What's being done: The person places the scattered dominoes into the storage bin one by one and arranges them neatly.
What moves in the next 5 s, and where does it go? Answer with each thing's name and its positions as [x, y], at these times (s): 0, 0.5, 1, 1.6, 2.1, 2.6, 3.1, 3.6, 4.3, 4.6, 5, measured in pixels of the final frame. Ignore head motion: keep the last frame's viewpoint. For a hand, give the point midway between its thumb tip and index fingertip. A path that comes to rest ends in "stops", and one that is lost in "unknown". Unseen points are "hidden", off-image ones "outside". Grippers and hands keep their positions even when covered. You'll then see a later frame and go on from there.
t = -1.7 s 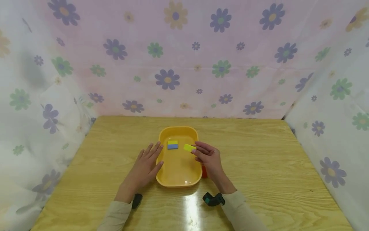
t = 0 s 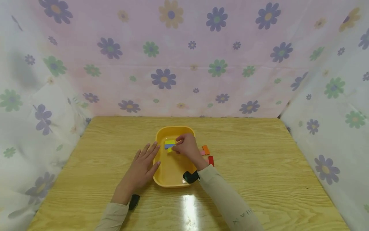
right hand: [170, 145] [171, 148] [171, 147] [171, 147] [172, 143] [188, 133] [205, 146] [206, 161] stops

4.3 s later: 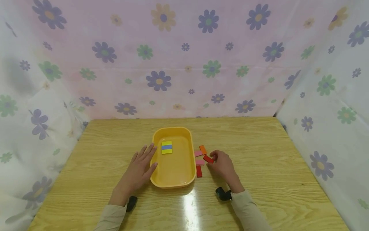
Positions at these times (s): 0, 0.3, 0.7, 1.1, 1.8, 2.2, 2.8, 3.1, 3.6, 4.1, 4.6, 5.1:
red domino: [208, 160] [208, 159] [209, 159] [210, 159] [214, 162] [214, 166] [211, 166] [209, 166] [207, 166] [206, 164] [200, 163] [192, 161]
right hand: [205, 161] [204, 161] [206, 161] [207, 161] [210, 163] [209, 166] [208, 165] [206, 165] [207, 165] [207, 164] [202, 160] [193, 158]

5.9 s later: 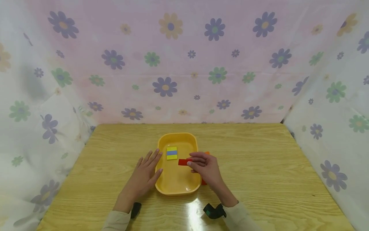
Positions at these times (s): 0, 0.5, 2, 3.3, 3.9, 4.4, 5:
red domino: [184, 162] [174, 153] [172, 162] stops
right hand: [185, 159] [173, 150] [173, 156] [174, 151] [198, 143] [205, 155] [204, 157]

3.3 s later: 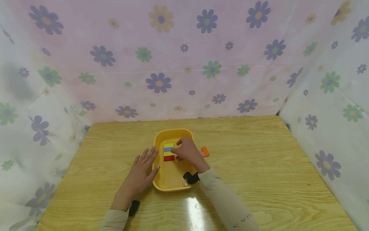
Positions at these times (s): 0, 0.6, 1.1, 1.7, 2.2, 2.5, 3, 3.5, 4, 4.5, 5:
right hand: [170, 148] [194, 139] [202, 151] [201, 153] [203, 154] [203, 154] [201, 154] [202, 153] [201, 152] [200, 149] [203, 148]

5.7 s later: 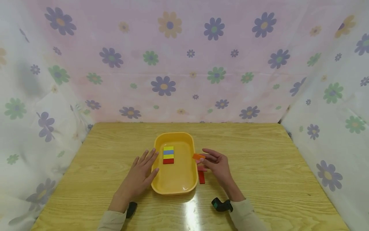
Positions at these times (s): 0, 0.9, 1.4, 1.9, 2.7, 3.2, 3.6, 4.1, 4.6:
orange domino: [199, 157] [181, 158] [172, 150] [170, 159] [170, 167] stops
right hand: [198, 154] [180, 155] [170, 148] [166, 154] [168, 163] stops

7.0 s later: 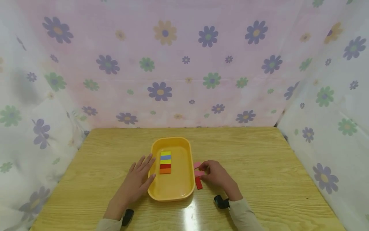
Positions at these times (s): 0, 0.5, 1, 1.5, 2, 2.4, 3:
pink domino: [199, 173] [200, 174] [203, 174] [204, 173] [202, 172] [200, 169] [187, 165]
right hand: [196, 174] [197, 175] [200, 175] [199, 173] [199, 168] [199, 166] [186, 161]

